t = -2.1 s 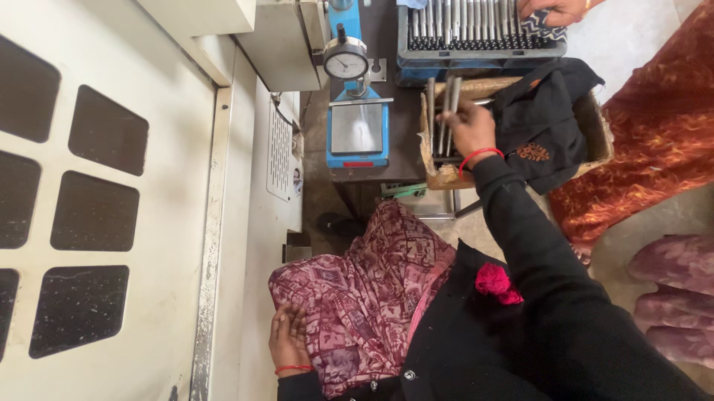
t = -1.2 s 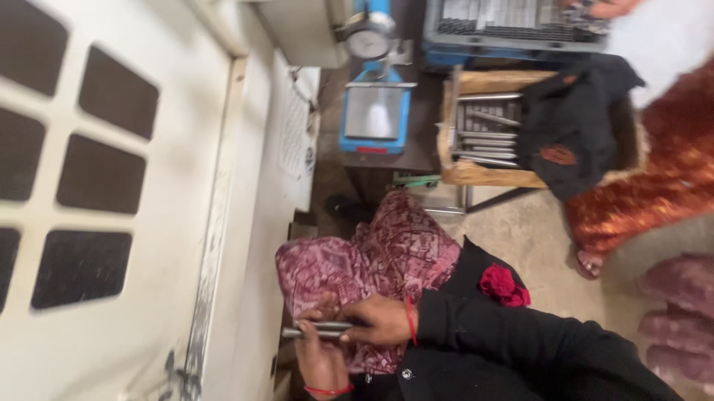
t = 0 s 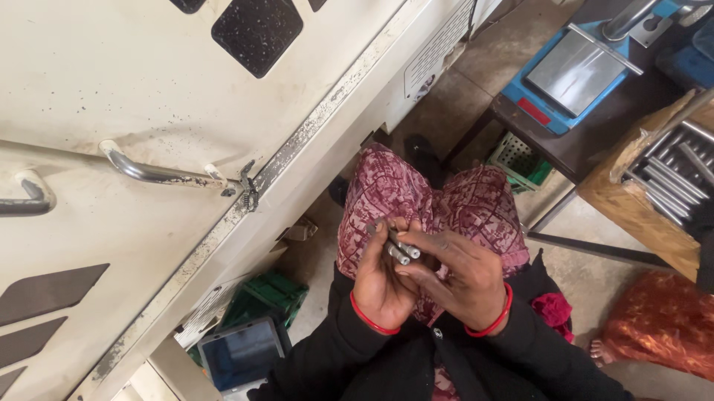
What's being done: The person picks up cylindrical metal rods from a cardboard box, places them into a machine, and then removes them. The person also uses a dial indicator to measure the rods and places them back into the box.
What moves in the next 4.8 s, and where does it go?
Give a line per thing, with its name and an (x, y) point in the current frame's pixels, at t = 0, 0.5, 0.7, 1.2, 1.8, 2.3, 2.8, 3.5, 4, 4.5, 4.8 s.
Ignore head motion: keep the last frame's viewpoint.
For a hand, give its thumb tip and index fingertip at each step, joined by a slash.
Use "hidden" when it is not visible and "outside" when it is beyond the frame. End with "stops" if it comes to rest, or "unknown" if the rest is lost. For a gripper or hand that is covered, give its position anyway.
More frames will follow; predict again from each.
cylindrical steel rod: (396, 253) (380, 241) (380, 246) (374, 245) (323, 222) (300, 149) (301, 145) (301, 143) (299, 139) (294, 140) (296, 144)
cylindrical steel rod: (405, 246) (392, 236) (389, 236) (385, 239) (683, 213) outside outside (713, 138) stops
left hand: (377, 225)/(396, 226) (373, 226)/(393, 224) (371, 227)/(393, 224) (373, 233)/(393, 229) (338, 201)/(346, 193) (319, 134)/(326, 126) (321, 128)/(325, 120) (322, 127)/(325, 121) (324, 127)/(324, 122) (315, 130)/(319, 125) (318, 131)/(321, 128)
right hand: (403, 271)/(407, 233) (412, 270)/(405, 234) (419, 258)/(405, 234) (420, 278)/(411, 244) (654, 174)/(661, 161) outside (702, 122)/outside (695, 130)/(712, 129) (694, 135)/(710, 128) (687, 132)/(705, 124) (688, 134)/(704, 126)

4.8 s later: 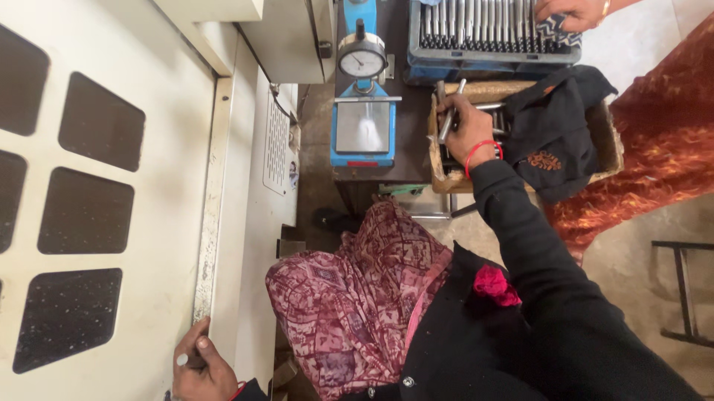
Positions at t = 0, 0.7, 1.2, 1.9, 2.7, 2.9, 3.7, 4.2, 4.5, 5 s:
cylindrical steel rod: (190, 361) (184, 364) (182, 362) hidden hidden hidden (174, 365) (177, 361) stops
left hand: (200, 334)/(205, 324) (195, 339)/(195, 326) (193, 335)/(195, 322) (188, 328)/(190, 314) unknown

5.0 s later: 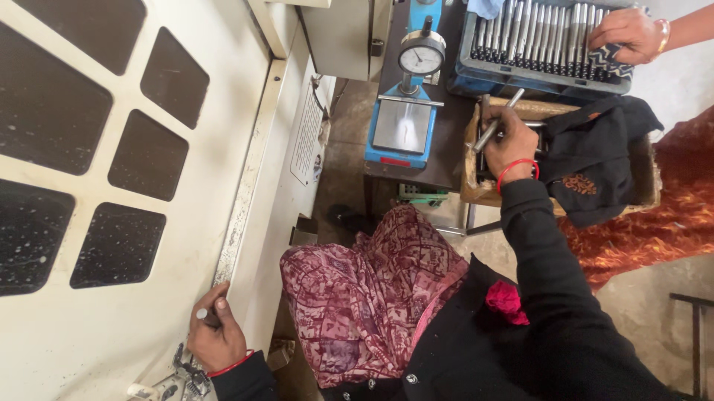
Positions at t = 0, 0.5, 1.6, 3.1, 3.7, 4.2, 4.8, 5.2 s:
cylindrical steel rod: (207, 317) (207, 318) (201, 322) (193, 327) (192, 333) (196, 329) (196, 330) (197, 335)
cylindrical steel rod: (498, 120) (498, 110) (485, 128) (506, 130) (545, 111) (494, 151) (510, 130) (496, 146)
left hand: (219, 296)/(221, 287) (218, 294)/(220, 287) (214, 301)/(217, 292) (206, 306)/(210, 295) stops
right hand: (486, 122)/(489, 113) (486, 111)/(487, 106) (472, 122)/(474, 117) (493, 130)/(495, 122) (528, 117)/(534, 108) (485, 151)/(489, 139) (498, 141)/(499, 127) (484, 154)/(488, 145)

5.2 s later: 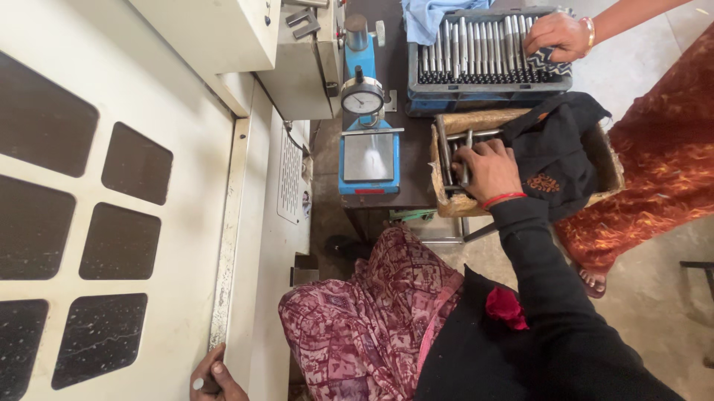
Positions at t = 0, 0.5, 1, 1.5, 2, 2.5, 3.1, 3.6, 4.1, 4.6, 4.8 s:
cylindrical steel rod: (466, 157) (467, 154) (467, 154) (517, 132) (490, 141) (650, 104) (525, 151) (611, 128) (523, 172) (481, 171) (472, 179)
right hand: (456, 166)/(459, 156) (459, 164)/(458, 153) (460, 162)/(458, 149) (520, 123)/(507, 128) (477, 142)/(480, 140) (631, 97)/(630, 84) (517, 147)/(520, 138) (603, 122)/(610, 104) (504, 168)/(510, 163) (468, 165)/(473, 164) (462, 170)/(468, 168)

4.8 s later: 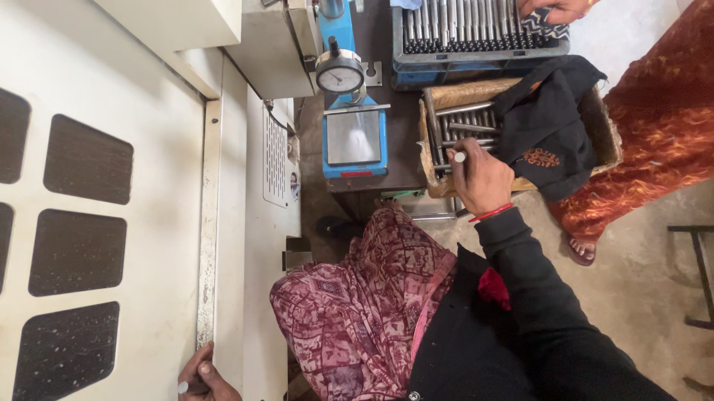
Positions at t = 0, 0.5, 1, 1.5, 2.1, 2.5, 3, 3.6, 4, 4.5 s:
cylindrical steel rod: (191, 388) (192, 385) (181, 386) (192, 375) (192, 380) (192, 377) (195, 377) (343, 353) (382, 360) (370, 377)
cylindrical steel rod: (461, 163) (457, 165) (470, 164) (476, 116) (448, 151) (446, 150) stops
left hand: (202, 361)/(204, 350) (203, 359)/(205, 348) (197, 357)/(198, 344) (200, 348)/(203, 337) (202, 353)/(207, 342) (202, 350)/(205, 339) (207, 346)/(211, 333) (343, 347)/(352, 322) (381, 349)/(390, 331) (381, 347)/(381, 338)
right hand: (451, 153)/(457, 151) (451, 155)/(456, 150) (462, 149)/(465, 141) (465, 115)/(468, 109) (438, 147)/(436, 136) (438, 146)/(436, 135) (437, 147)/(435, 137) stops

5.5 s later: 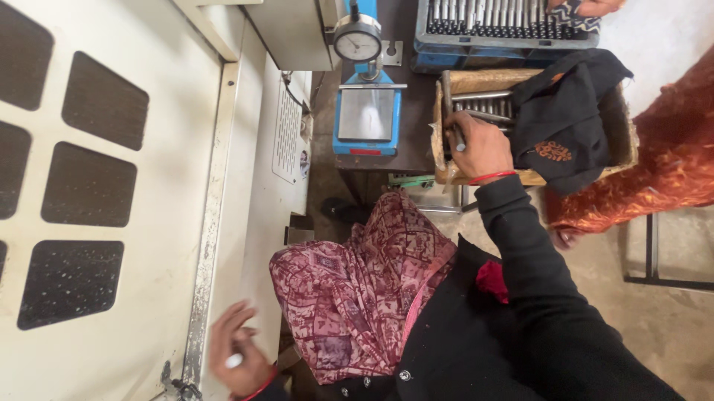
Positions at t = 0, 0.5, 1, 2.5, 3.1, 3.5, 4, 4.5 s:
cylindrical steel rod: (233, 358) (195, 364) (216, 358) (224, 353) stops
cylindrical steel rod: (459, 137) (464, 132) (464, 131) (475, 103) (471, 102) stops
left hand: (242, 323)/(252, 311) (201, 327)/(216, 323) (214, 323)/(224, 321) (217, 324)/(224, 321) (211, 320)/(223, 317) stops
right hand: (449, 133)/(450, 123) (452, 127)/(453, 118) (450, 121)/(455, 114) (457, 120)/(463, 112) (454, 119)/(459, 112) stops

